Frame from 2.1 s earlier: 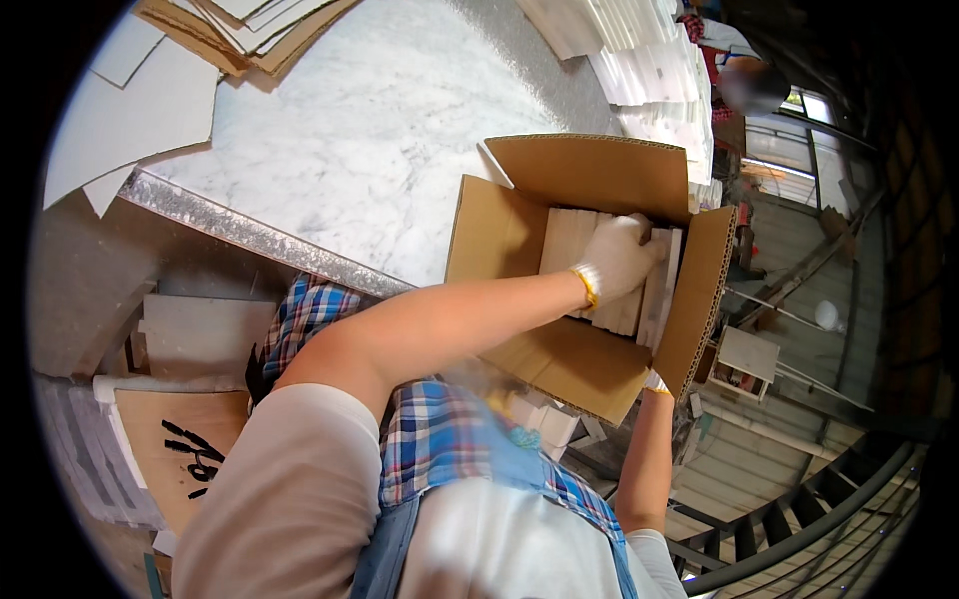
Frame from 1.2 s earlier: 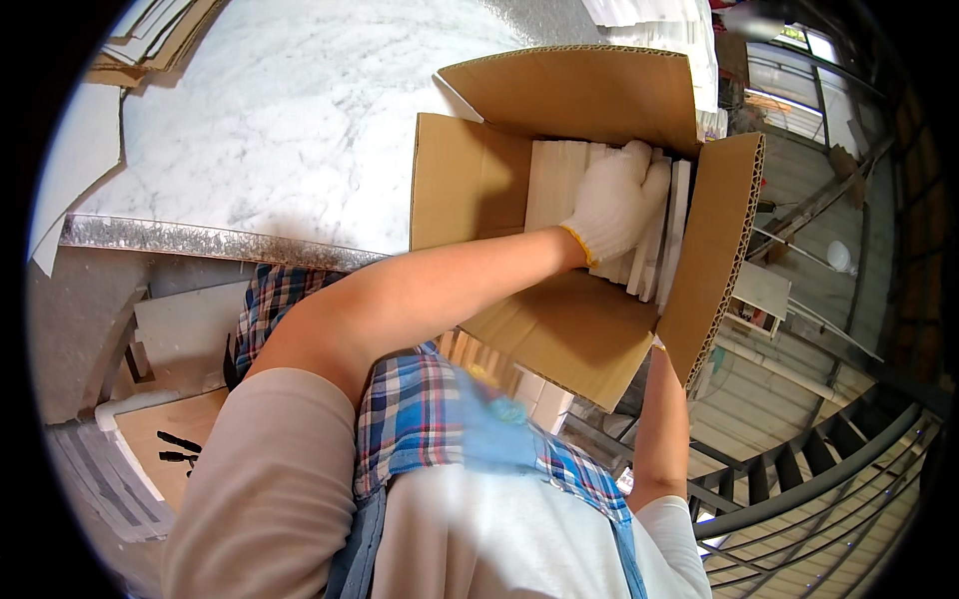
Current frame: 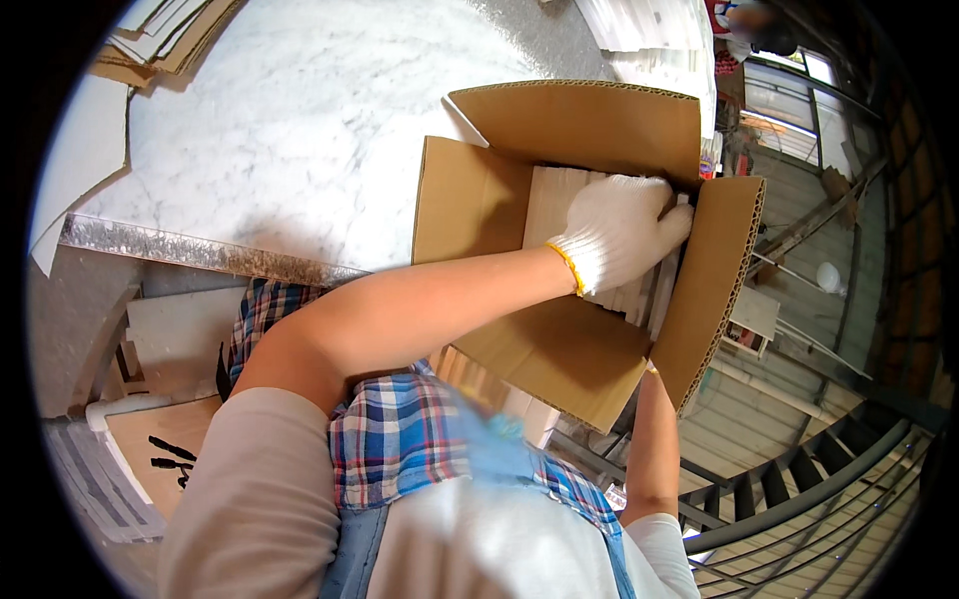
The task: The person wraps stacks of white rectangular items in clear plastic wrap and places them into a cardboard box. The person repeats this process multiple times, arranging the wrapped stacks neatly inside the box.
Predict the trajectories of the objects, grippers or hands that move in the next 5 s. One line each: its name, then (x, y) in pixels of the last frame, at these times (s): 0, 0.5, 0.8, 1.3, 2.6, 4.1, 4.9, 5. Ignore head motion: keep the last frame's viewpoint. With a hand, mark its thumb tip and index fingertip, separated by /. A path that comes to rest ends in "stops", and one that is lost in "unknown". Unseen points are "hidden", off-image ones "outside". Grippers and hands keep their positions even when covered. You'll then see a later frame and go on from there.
open cardboard box: (587, 244) (593, 242) (594, 251) (584, 245) (559, 233) (594, 256) stops
wrapped stack of white tiles: (602, 243) (602, 239) (605, 243) (604, 240) (559, 211) (597, 239) stops
left hand: (681, 212)/(652, 218) (693, 186)/(679, 209) (689, 202)/(656, 216) (675, 251)/(646, 241) (597, 253)/(598, 226) (684, 217)/(654, 234) (688, 205)/(659, 216) (690, 213)/(663, 218)
right hand: (683, 277)/(683, 254) (674, 274)/(684, 251) (677, 280)/(680, 256) (691, 270)/(674, 248) (727, 279)/(697, 239) (691, 275)/(679, 264) (685, 277)/(685, 264) (682, 285)/(685, 272)

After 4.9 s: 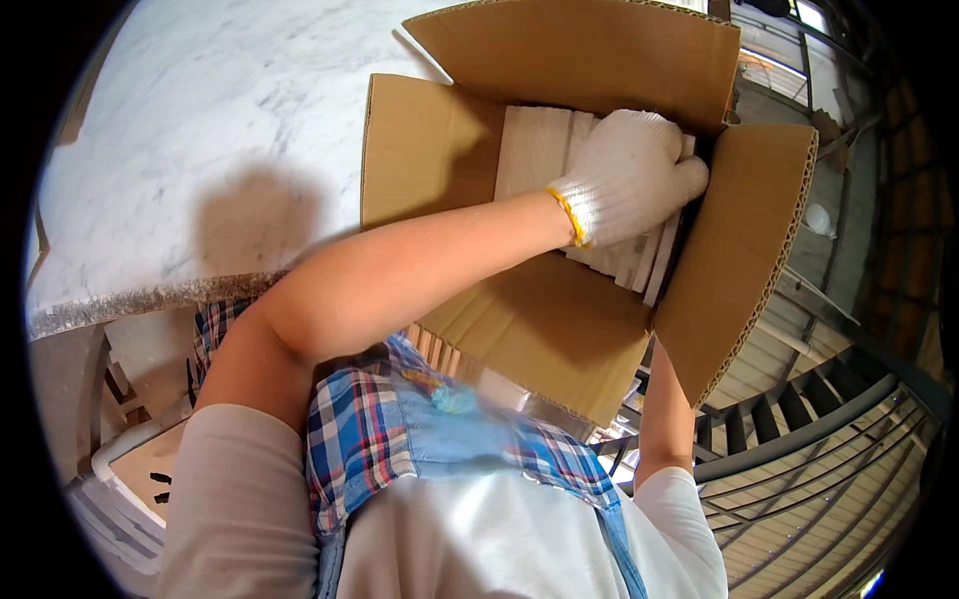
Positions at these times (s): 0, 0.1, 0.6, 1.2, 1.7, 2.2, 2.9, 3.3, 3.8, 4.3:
open cardboard box: (587, 202) (588, 205) (586, 207) (598, 228) (607, 211) (562, 239) (551, 223) stops
wrapped stack of white tiles: (590, 195) (591, 196) (592, 198) (598, 211) (615, 192) (589, 207) (582, 206) stops
left hand: (697, 165)/(661, 173) (698, 174)/(664, 176) (688, 192)/(651, 203) (707, 216)/(666, 225) (695, 238)/(648, 230) (645, 267)/(636, 238) (663, 238)/(642, 241) (672, 213)/(643, 230) (670, 198)/(634, 208) (670, 205)/(637, 218)
right hand: (682, 232)/(680, 215) (678, 240)/(680, 223) (637, 366)/(672, 333) (643, 360)/(653, 336) (663, 347)/(685, 313) (605, 376)/(634, 323) (613, 366)/(642, 329) (628, 325)/(658, 330) (623, 330)/(678, 284) (623, 331)/(671, 289)

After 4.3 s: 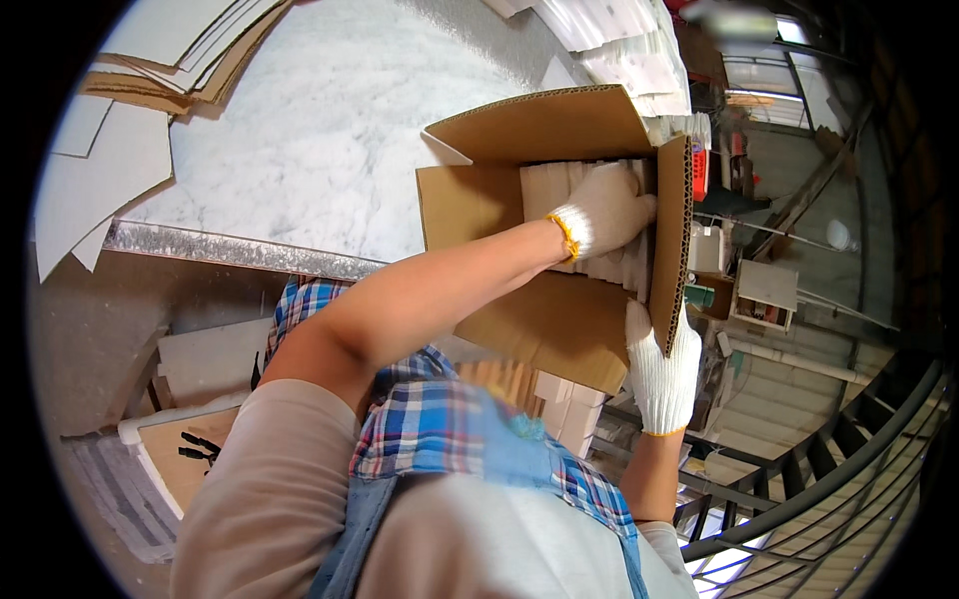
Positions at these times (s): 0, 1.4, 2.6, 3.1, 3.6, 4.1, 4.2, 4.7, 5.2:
open cardboard box: (563, 234) (573, 236) (582, 244) stops
left hand: (651, 201)/(630, 220) (627, 217)/(614, 222) (658, 248)/(636, 266) (653, 255)/(638, 263) (646, 252)/(625, 247) (648, 238)/(629, 237) (649, 232)/(631, 231) (649, 191)/(622, 188) (641, 197)/(620, 191)
right hand: (634, 308)/(668, 269) (692, 216)/(661, 212) (679, 223)/(664, 219) (685, 222)/(665, 223) (684, 224)/(663, 219) (681, 223)/(663, 215) (678, 222)/(661, 214) (681, 222)/(664, 216) (678, 233)/(661, 226)

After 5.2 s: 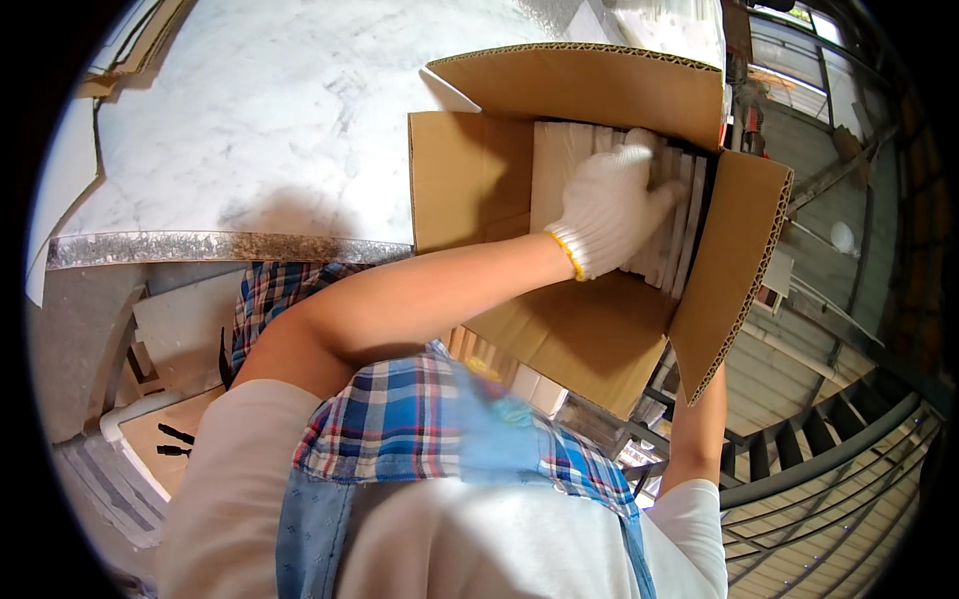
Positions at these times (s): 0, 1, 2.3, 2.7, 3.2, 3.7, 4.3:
open cardboard box: (599, 222) (601, 227) (588, 215) (567, 181) (577, 179) (581, 184) (609, 162)
wrapped stack of white tiles: (616, 202) (616, 197) (610, 200) (581, 171) (570, 184) (599, 197) (606, 170)
left hand: (677, 187)/(652, 173) (686, 204)/(666, 166) (682, 221)/(664, 162) (658, 206)/(663, 177) (637, 145)/(662, 157) (652, 150)/(663, 149) (620, 356)/(667, 295)
right hand: (699, 220)/(681, 207) (709, 210)/(691, 195) (703, 206)/(685, 192) (708, 193)/(688, 180) (707, 191)/(687, 175) (705, 199)/(685, 183) (690, 205)/(671, 188)

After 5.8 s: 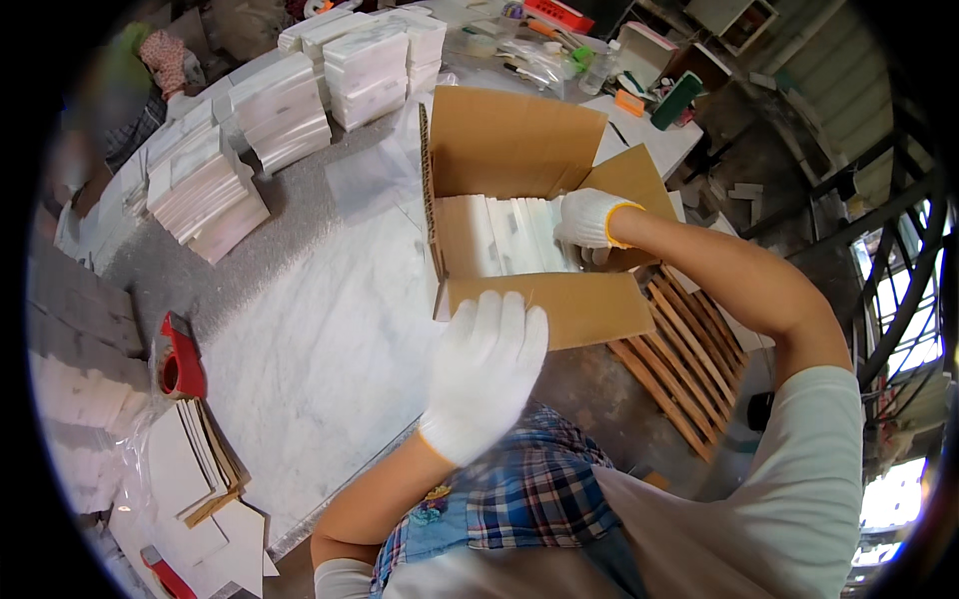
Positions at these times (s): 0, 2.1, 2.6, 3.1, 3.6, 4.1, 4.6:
open cardboard box: (527, 222) (530, 220) (530, 210) (522, 215) (508, 188) (531, 174) (516, 178)
wrapped stack of white tiles: (512, 240) (516, 238) (511, 234) (514, 229) (507, 209) (521, 189) (517, 191)
left hand: (523, 348)/(524, 321) (528, 349)/(527, 330) (566, 354)/(538, 324) (485, 333)/(467, 281) (492, 261)/(490, 252) (548, 137)/(523, 135) (445, 253)/(444, 212)
right hand: (570, 238)/(579, 238) (564, 211)/(558, 210) (583, 275)/(581, 237) (550, 316)/(544, 263) (556, 262)/(570, 237) (578, 221)/(573, 196) (530, 212)/(577, 207)

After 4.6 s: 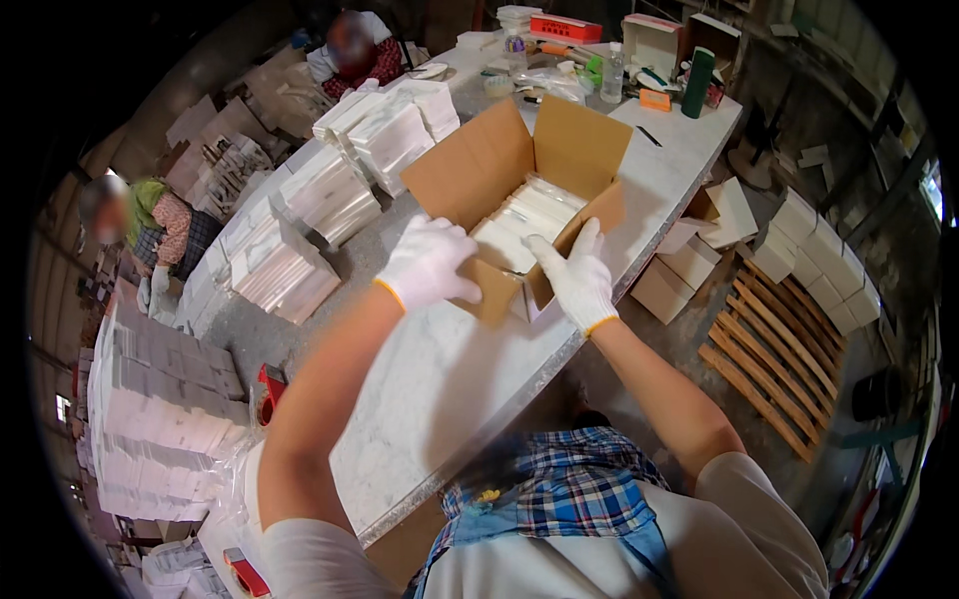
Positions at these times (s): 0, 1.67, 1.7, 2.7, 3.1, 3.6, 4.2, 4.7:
open cardboard box: (521, 214) (478, 224) (479, 223) (503, 207) (561, 185) (541, 201) (518, 236) (517, 238)
wrapped stack of white tiles: (526, 226) (486, 235) (488, 234) (495, 229) (549, 200) (538, 208) (514, 238) (513, 240)
left hand: (470, 295)/(464, 260) (492, 280)/(430, 242) (486, 267)/(421, 235) (463, 224)/(454, 202) (525, 187)/(519, 172) (495, 222)/(472, 215) (303, 474)/(273, 487) (254, 510)/(261, 515)
right hand: (539, 244)/(596, 225) (554, 288)/(566, 253) (556, 287)/(567, 251) (526, 305)/(534, 282) (559, 274)/(574, 255) (582, 267)/(570, 214) (532, 313)/(516, 287) (502, 349)/(482, 329)

